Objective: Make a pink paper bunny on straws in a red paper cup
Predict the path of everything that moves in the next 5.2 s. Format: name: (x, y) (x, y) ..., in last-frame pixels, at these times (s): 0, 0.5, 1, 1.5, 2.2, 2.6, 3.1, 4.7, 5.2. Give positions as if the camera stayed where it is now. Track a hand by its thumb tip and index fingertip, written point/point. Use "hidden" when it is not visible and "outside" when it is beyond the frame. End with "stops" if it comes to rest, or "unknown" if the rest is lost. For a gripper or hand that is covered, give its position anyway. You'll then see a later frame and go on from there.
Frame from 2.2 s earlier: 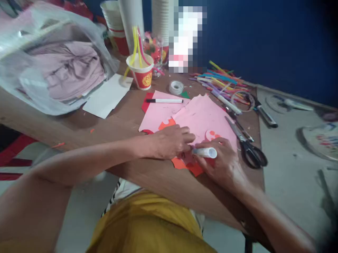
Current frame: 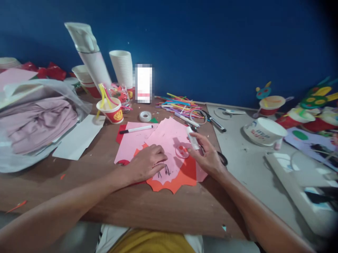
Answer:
round pink paper bunny face: (182, 150) (182, 150) (182, 150) (182, 150) (182, 150) (182, 150) (182, 150) (161, 140) (155, 142)
pink paper bunny ear: (160, 173) (160, 173) (160, 173) (160, 173) (157, 167) (162, 170) (199, 135) (175, 119) (174, 115)
left hand: (165, 166)/(167, 162) (165, 163)/(163, 166) (151, 146)/(154, 146) (154, 156)/(155, 159) (152, 160)/(152, 163) (156, 165)/(158, 168) (179, 144)/(177, 139) (160, 141)/(157, 140) (154, 138)/(148, 136)
right hand: (189, 148)/(190, 135) (196, 145)/(189, 143) (182, 154)/(182, 142) (182, 155)/(177, 152) (174, 163)/(170, 162) (168, 173)/(166, 175) (199, 142)/(196, 145) (178, 124)/(175, 129) (173, 118)/(171, 121)

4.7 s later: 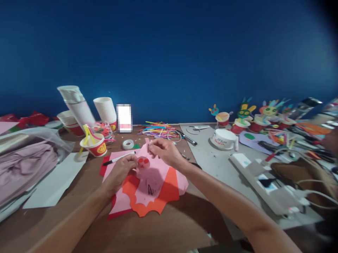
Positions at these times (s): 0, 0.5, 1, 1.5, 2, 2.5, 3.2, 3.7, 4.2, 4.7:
round pink paper bunny face: (143, 164) (135, 165) (135, 163) (132, 164) (135, 168) stops
pink paper bunny ear: (148, 144) (149, 140) (143, 144) (142, 150) (142, 151) (138, 155) stops
left hand: (141, 165)/(139, 164) (136, 163)/(131, 163) (134, 162)/(130, 164) (134, 163)/(131, 163) (139, 163)/(137, 168) (139, 162)/(136, 167) (139, 162)/(136, 166) (140, 162)/(136, 167) (140, 163)/(135, 168) (138, 164)/(135, 167)
right hand: (152, 147)/(151, 151) (150, 143)/(149, 146) (145, 147)/(144, 151) (144, 150)/(144, 153) (144, 150)/(145, 154) (140, 154)/(141, 158) (141, 155)/(142, 159) (141, 155)/(141, 159) (140, 156)/(140, 160) (138, 157)/(139, 159)

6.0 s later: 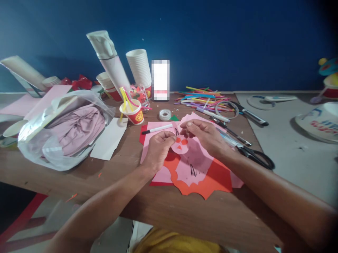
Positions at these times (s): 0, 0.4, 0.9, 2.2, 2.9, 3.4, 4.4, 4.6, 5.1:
round pink paper bunny face: (180, 145) (180, 147) (180, 148) (176, 139) (177, 140) (175, 143) (176, 142) (176, 143) (177, 145)
pink paper bunny ear: (176, 131) (178, 132) (177, 134) (171, 128) (171, 128) (168, 131) (167, 132) (168, 132) (169, 134)
pink paper bunny ear: (192, 170) (192, 170) (192, 170) (192, 170) (192, 170) (192, 170) (192, 170) (192, 170) (191, 161)
right hand: (186, 125)/(181, 130) (182, 137)/(181, 141) (182, 138)/(181, 142) (181, 136)/(183, 142) (181, 136)/(183, 142) (180, 138)/(182, 145) (192, 157)/(191, 158) (191, 157)/(190, 156) (197, 155)/(194, 156)

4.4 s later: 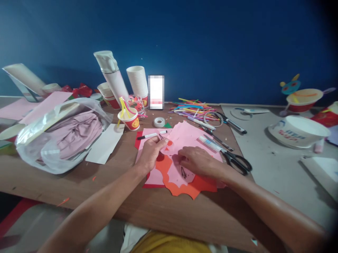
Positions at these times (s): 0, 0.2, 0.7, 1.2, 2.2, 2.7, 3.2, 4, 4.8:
round pink paper bunny face: (167, 146) (168, 147) (169, 149) (173, 151) (179, 160) (179, 160) (179, 160) (178, 160) (174, 157)
pink paper bunny ear: (161, 137) (161, 138) (162, 139) (164, 141) (173, 145) (174, 145) (173, 145) (172, 147) (167, 145)
pink paper bunny ear: (183, 172) (183, 172) (181, 164) (183, 146) (186, 146) (186, 147) (185, 147) (184, 148) (178, 145)
left hand: (168, 139)/(166, 144) (168, 140)/(168, 143) (171, 141)/(170, 145) (175, 144)/(172, 146) (183, 153)/(182, 147) (183, 152)/(182, 149) (183, 152)/(182, 151) (183, 153)/(181, 153) (179, 148)/(177, 149)
right hand: (182, 160)/(182, 162) (181, 161)/(181, 160) (186, 158)/(184, 160) (188, 144)/(186, 141) (191, 142)/(189, 142) (191, 144)/(188, 144) (190, 145)/(187, 145) (188, 146)/(185, 145) (180, 151)/(182, 157)

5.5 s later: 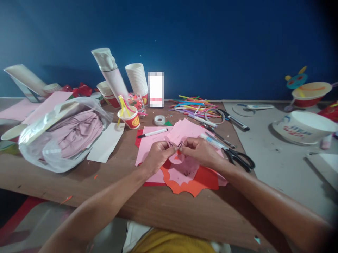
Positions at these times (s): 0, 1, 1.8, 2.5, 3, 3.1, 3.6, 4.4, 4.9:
round pink paper bunny face: (176, 156) (176, 153) (179, 155) (178, 150) (176, 146) (177, 144) (179, 142) (189, 127) (188, 134)
pink paper bunny ear: (170, 143) (170, 141) (173, 142) (172, 139) (170, 135) (172, 134) (173, 132) (186, 117) (182, 126)
pink paper bunny ear: (180, 144) (180, 141) (183, 142) (181, 138) (179, 134) (181, 133) (182, 131) (194, 117) (190, 124)
left hand: (181, 147)/(180, 148) (180, 144)/(175, 151) (181, 146)/(174, 155) (178, 143)/(174, 151) (172, 140)/(172, 148) (170, 139)/(171, 147) (173, 141)/(172, 147) (164, 134)/(167, 140) (161, 132)/(163, 137)
right hand: (182, 149)/(185, 155) (181, 146)/(183, 154) (182, 145)/(186, 150) (181, 142)/(184, 148) (182, 143)/(186, 149) (183, 141)/(186, 148) (186, 138)/(187, 145) (196, 128)/(196, 134) (195, 132)/(197, 138)

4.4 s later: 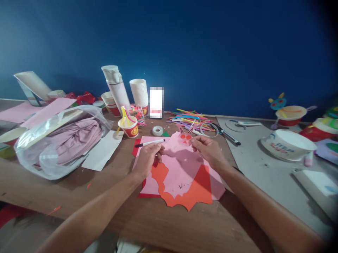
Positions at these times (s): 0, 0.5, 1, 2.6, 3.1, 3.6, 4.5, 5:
round pink paper bunny face: (185, 139) (184, 146) stops
pink paper bunny ear: (182, 130) (179, 138) stops
pink paper bunny ear: (190, 131) (186, 137) (187, 138) stops
white marker with black cap: (150, 143) (150, 143) (150, 143) (152, 140) (152, 140) (151, 139) (157, 144) (141, 140)
left hand: (162, 145)/(164, 150) (159, 143)/(161, 148) (160, 143)/(162, 148) (144, 132)/(146, 141) (150, 140)/(153, 137) (152, 143)/(156, 140) (159, 144)/(160, 145) (139, 143)/(144, 141)
right hand: (191, 140)/(192, 146) (191, 144)/(193, 151) (191, 144)/(192, 147) (203, 153)/(205, 150) (204, 151)/(202, 146) (201, 154)/(200, 148) (200, 156)/(199, 150) (202, 156)/(201, 152)

